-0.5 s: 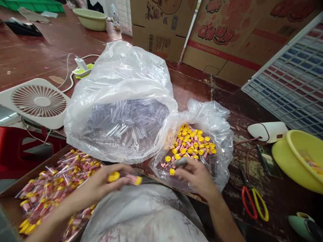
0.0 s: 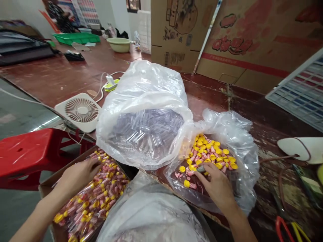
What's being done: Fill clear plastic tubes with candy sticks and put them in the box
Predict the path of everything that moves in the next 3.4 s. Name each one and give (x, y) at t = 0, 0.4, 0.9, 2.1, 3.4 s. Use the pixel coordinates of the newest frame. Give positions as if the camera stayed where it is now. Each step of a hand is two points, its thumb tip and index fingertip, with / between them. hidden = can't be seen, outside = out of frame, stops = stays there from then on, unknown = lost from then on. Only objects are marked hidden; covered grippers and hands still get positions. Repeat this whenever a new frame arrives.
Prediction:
pink candy stick with yellow cap: hidden (192, 169) (171, 169) (136, 149) (167, 173)
clear plastic tube: hidden hidden (166, 171) (135, 150) (165, 177)
right hand: (194, 169)/(199, 174) (197, 172)/(200, 169) (171, 180)/(172, 165) (215, 173)/(215, 173) (165, 193)/(175, 173)

